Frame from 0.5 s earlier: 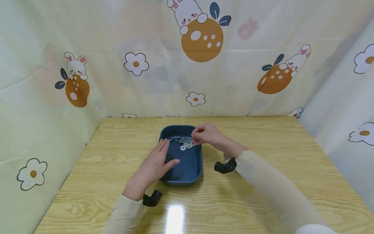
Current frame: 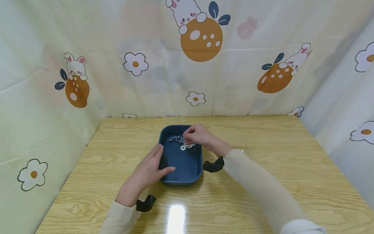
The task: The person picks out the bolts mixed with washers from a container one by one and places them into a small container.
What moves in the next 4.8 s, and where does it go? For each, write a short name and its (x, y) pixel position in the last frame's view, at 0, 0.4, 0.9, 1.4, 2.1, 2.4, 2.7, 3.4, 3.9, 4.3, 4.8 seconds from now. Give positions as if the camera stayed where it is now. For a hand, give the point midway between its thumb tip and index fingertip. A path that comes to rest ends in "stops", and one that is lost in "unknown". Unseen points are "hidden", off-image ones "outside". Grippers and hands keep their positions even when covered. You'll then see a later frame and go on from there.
silver bolt: (172, 139) (172, 139) (172, 139) (172, 139) (168, 137) (167, 138) (166, 140) (163, 146) (169, 143) (175, 140) (184, 137)
right hand: (190, 136) (185, 136) (183, 137) (179, 137) (176, 136) (175, 135) (173, 138) (170, 143) (174, 140) (181, 137) (190, 133)

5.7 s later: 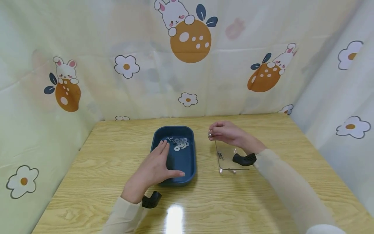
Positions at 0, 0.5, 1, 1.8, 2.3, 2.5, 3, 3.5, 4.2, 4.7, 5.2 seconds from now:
silver bolt: (210, 135) (221, 138) (227, 143) (224, 151) (221, 153) stops
left hand: (183, 156) (199, 156) (213, 157) (225, 157) (225, 157) (225, 158) (222, 155) (207, 150) (188, 150) (175, 155) (167, 162)
right hand: (215, 130) (225, 135) (229, 140) (228, 147) (228, 145) (228, 143) (226, 138) (220, 134) (205, 130) (193, 131) (185, 132)

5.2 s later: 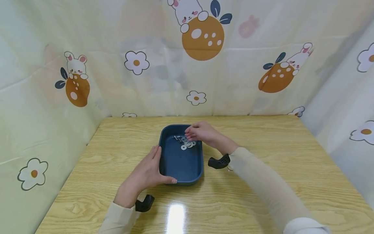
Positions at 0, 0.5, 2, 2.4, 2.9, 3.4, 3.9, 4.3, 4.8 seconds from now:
silver bolt: (176, 138) (176, 138) (172, 146) (170, 147) (167, 147) (164, 148) (166, 146) (168, 145) (172, 144)
right hand: (193, 131) (187, 132) (180, 141) (178, 142) (174, 143) (171, 144) (172, 144) (174, 142) (177, 140)

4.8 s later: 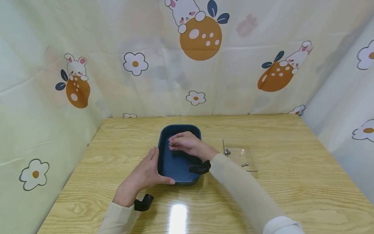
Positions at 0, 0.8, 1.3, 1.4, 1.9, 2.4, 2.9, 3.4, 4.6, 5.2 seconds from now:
silver bolt: (171, 144) (185, 142) (202, 141) (205, 140) (219, 142) (229, 146) (232, 149) (232, 151) (232, 161) (232, 161)
left hand: (173, 161) (181, 155) (192, 155) (195, 155) (208, 154) (221, 155) (231, 157) (234, 157) (229, 153) (210, 146)
right hand: (176, 140) (191, 137) (205, 136) (208, 136) (222, 138) (231, 141) (235, 144) (237, 146) (235, 139) (221, 132)

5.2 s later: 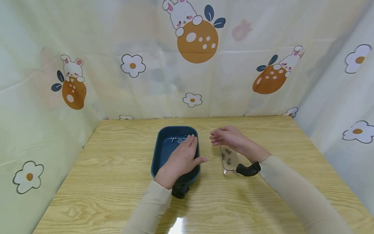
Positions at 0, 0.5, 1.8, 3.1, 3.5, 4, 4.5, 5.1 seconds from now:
silver bolt: (173, 140) (173, 140) (173, 140) (163, 142) (162, 145) (160, 148) (164, 146) (172, 141)
left hand: (207, 147) (193, 147) (171, 160) unknown
right hand: (218, 133) (205, 132) (183, 134) (170, 140) (169, 142) (167, 144) (170, 143) (178, 138)

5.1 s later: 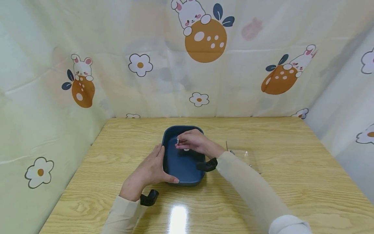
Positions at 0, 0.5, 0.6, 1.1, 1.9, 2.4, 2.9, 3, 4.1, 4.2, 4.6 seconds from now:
silver bolt: (178, 141) (188, 138) (192, 138) (209, 137) (228, 142) (235, 148) (231, 155) (231, 154) (233, 157) stops
right hand: (184, 137) (194, 135) (197, 135) (214, 134) (233, 138) (240, 143) (237, 150) (237, 150) (234, 140) (233, 138) (225, 134)

